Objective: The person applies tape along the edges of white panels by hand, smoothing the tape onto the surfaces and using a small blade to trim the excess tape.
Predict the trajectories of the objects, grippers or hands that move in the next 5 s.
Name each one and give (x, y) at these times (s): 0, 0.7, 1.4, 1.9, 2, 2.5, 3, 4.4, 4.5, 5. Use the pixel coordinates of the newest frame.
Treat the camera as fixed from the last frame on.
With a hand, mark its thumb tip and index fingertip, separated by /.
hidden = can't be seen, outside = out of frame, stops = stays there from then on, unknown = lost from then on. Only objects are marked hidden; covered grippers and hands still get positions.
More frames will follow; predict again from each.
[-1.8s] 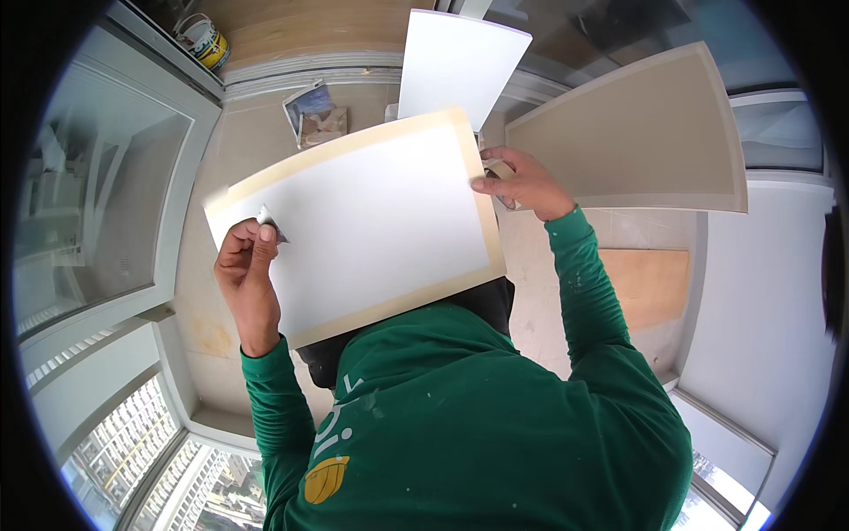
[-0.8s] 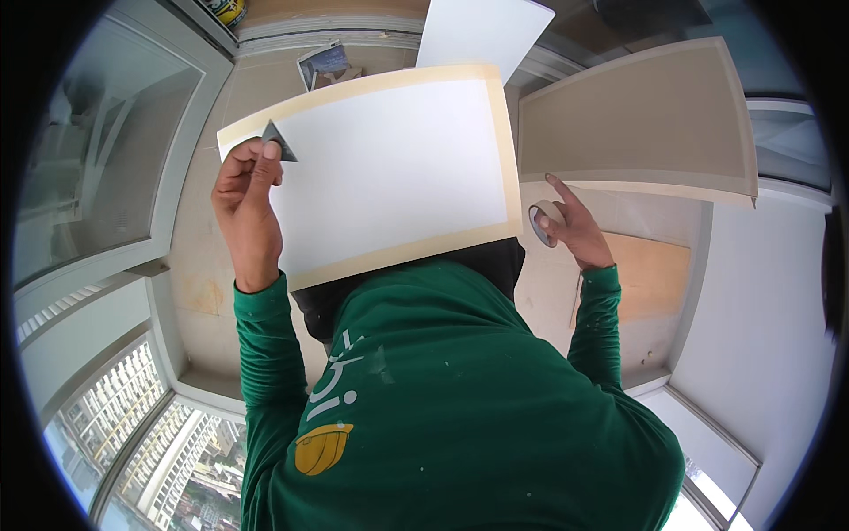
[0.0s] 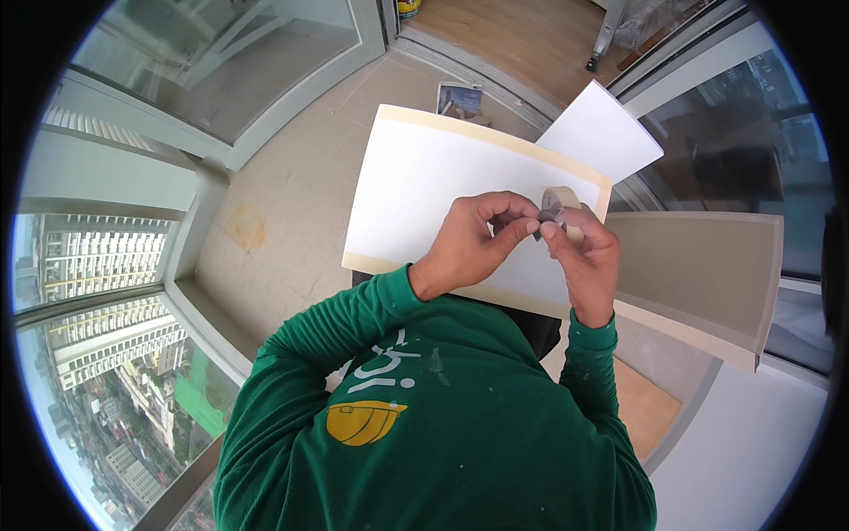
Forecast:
white panel with taped edges: (464, 202) (472, 216) (474, 217) (476, 210) (484, 207) (467, 262) (427, 324) (443, 340) (443, 342) (490, 340)
roll of masking tape: (562, 212) (627, 183) (620, 233) (630, 254) (632, 259) (642, 285) (623, 295) (608, 297) (604, 295) (594, 301)
small metal blade: (544, 219) (611, 173) hidden hidden hidden hidden hidden (621, 313) (614, 313) (627, 279)
left hand: (532, 228)/(534, 222) (384, 109)/(382, 115) (379, 111)/(381, 127) (372, 115)/(382, 120) (366, 112)/(377, 112) (295, 220)/(318, 175) (248, 325)/(269, 272) (305, 257)/(328, 238) (327, 232)/(338, 245) (311, 214)/(315, 211)
right hand: (541, 230)/(549, 218) (617, 183)/(620, 180) (626, 214)/(625, 216) (612, 218)/(611, 215) (624, 223)/(622, 217) (656, 305)/(655, 294) (646, 319)/(641, 306) (627, 322)/(622, 313) (620, 322)/(616, 313) (606, 324)/(610, 312)

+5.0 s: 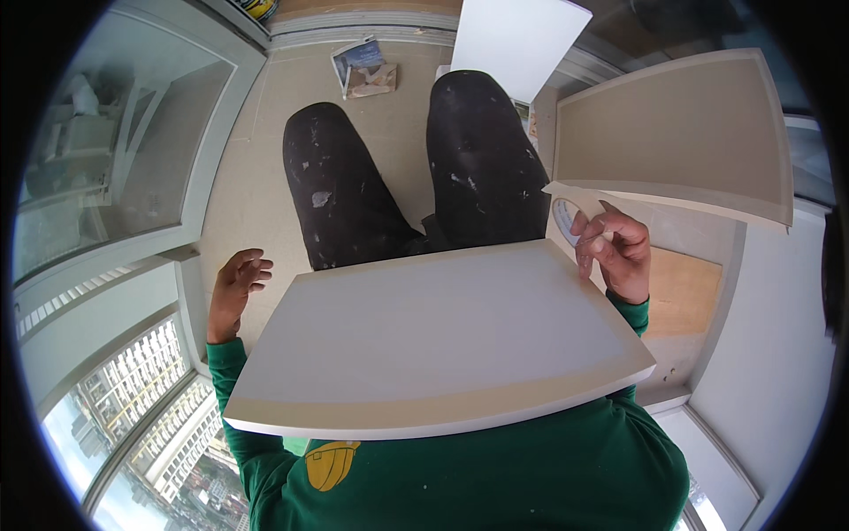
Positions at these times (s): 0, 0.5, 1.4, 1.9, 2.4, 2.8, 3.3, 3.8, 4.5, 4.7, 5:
white panel with taped edges: (438, 339) (438, 339) (499, 253) (434, 241) (276, 129) (311, 63) (410, 80) (611, 88) (792, 195) (794, 209) (776, 271)
roll of masking tape: (570, 220) (589, 155) (532, 123) (542, 126) (548, 176) (521, 192) hidden hidden (505, 205) stops
small metal blade: (594, 184) (590, 141) (513, 120) (511, 128) stops
left hand: (258, 260)/(264, 252) (273, 174)/(276, 147) (387, 327)/(393, 274) (320, 317)/(341, 270) (129, 249)/(142, 210) (174, 119)/(196, 97) (254, 94)/(293, 75) outside (733, 59)/(699, 45) outside (308, 66)/(301, 72)
right hand: (594, 243)/(593, 227) (576, 145)/(570, 140) (502, 132)/(514, 111) (512, 133)/(525, 104) (524, 207)/(515, 168) (511, 227)/(488, 195) (565, 212)/(556, 179) (639, 303)/(650, 210) (794, 354)/(806, 319) (791, 336)/(800, 315) (769, 338)/(780, 324)

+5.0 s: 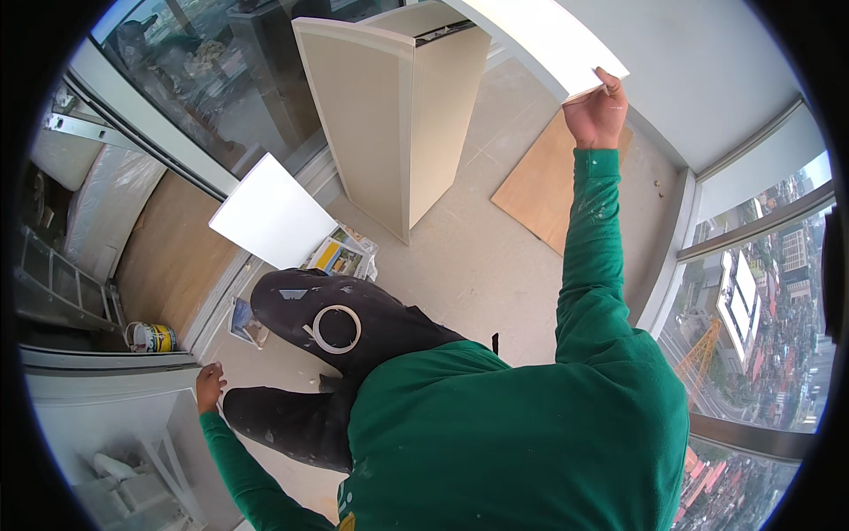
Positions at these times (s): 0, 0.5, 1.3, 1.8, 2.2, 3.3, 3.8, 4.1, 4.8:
white panel with taped edges: (550, 37) (594, 122) (567, 161) (554, 180) (487, 234) stops
plain white panel: (272, 215) (272, 215) (272, 215) (272, 215) (272, 215) (278, 214) (288, 224) (254, 237) (178, 333)
left hand: (213, 363)/(216, 368) (212, 402)/(228, 407) (206, 440)/(222, 440) (205, 433)/(220, 436) (210, 430)/(224, 433) (219, 434)/(229, 429) (217, 423)/(225, 420) (214, 397)/(222, 395) (173, 443)/(180, 419)
right hand: (599, 72)/(588, 51) (582, 165)/(580, 160) (540, 225)/(537, 224) (526, 246)/(521, 251) (514, 262)/(510, 264) (262, 188)/(250, 171) (278, 208)/(270, 193) (239, 226)/(230, 211) (161, 233)/(171, 224)

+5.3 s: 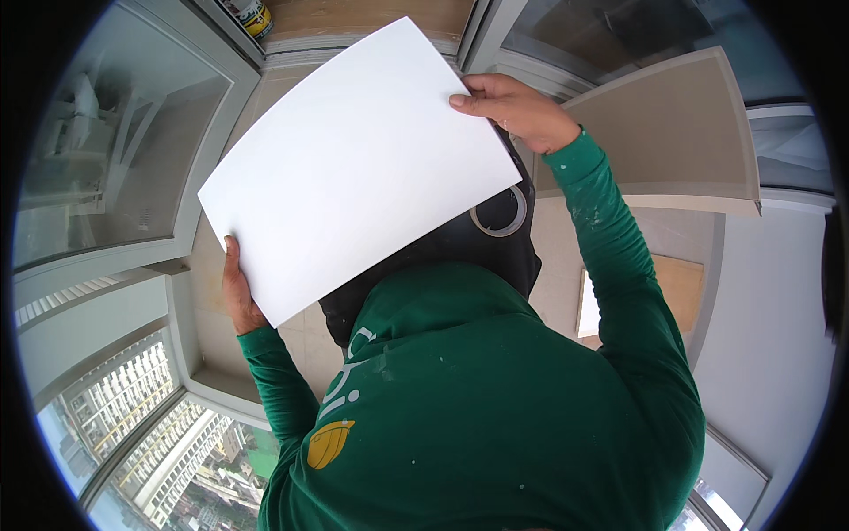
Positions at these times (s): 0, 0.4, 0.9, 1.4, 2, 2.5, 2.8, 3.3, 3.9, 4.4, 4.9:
plain white panel: (361, 170) (343, 202) (350, 201) (371, 197) (395, 199) stops
roll of masking tape: (497, 210) (497, 210) (516, 198) (514, 140) (560, 128) (429, 156) (445, 165) (509, 156) (406, 165) (469, 52) (483, 53)
small metal blade: (492, 134) (492, 134) (492, 134) (496, 134) (546, 116) (391, 177) (419, 186) (380, 194) hidden hidden (370, 186)
left hand: (229, 235)/(252, 221) (236, 268)/(254, 253) (240, 261)/(257, 246) (242, 231)/(258, 224) (268, 218)/(273, 225) (353, 185)/(357, 168) (397, 186)/(397, 179) (363, 186)/(351, 175) (342, 169)/(350, 158) (418, 173)/(402, 123) (267, 176)/(235, 157)
right hand: (448, 100)/(446, 106) (460, 122)/(458, 130) (505, 229)/(511, 214) (500, 146)/(514, 138) (549, 124)/(558, 117) (415, 187)/(430, 149) (429, 202)/(452, 155) (517, 177)/(512, 149) (433, 191)/(417, 174) (489, 73)/(477, 56) (497, 65)/(488, 57)

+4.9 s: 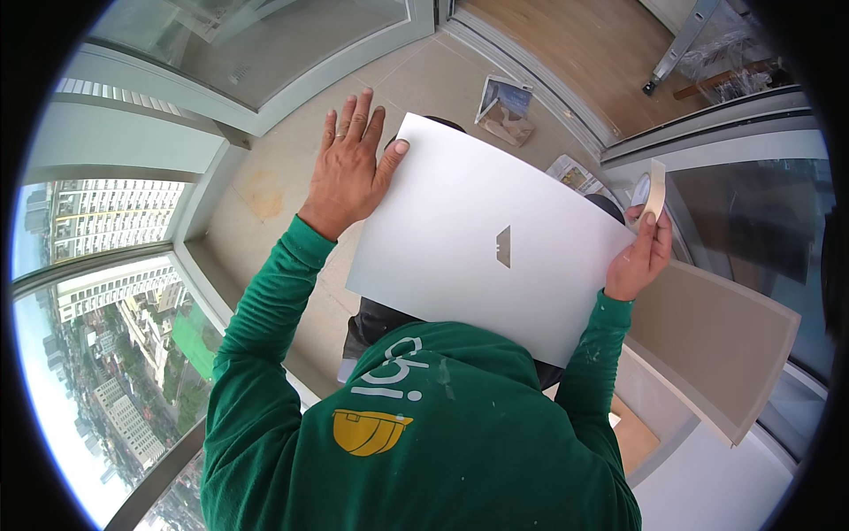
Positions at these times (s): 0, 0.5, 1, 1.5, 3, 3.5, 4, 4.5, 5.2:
roll of masking tape: (647, 194) (510, 187) (472, 209) (443, 210) (486, 147) stops
left hand: (403, 148)/(383, 104) (400, 139)/(434, 134) (417, 188)/(420, 184) (369, 163)/(375, 166) (399, 125)/(396, 120) stops
right hand: (651, 215)/(648, 199) (529, 230)/(527, 205) (485, 247)/(477, 228) (461, 249)/(452, 215) (481, 170)/(478, 157) (483, 172)/(484, 167) stops

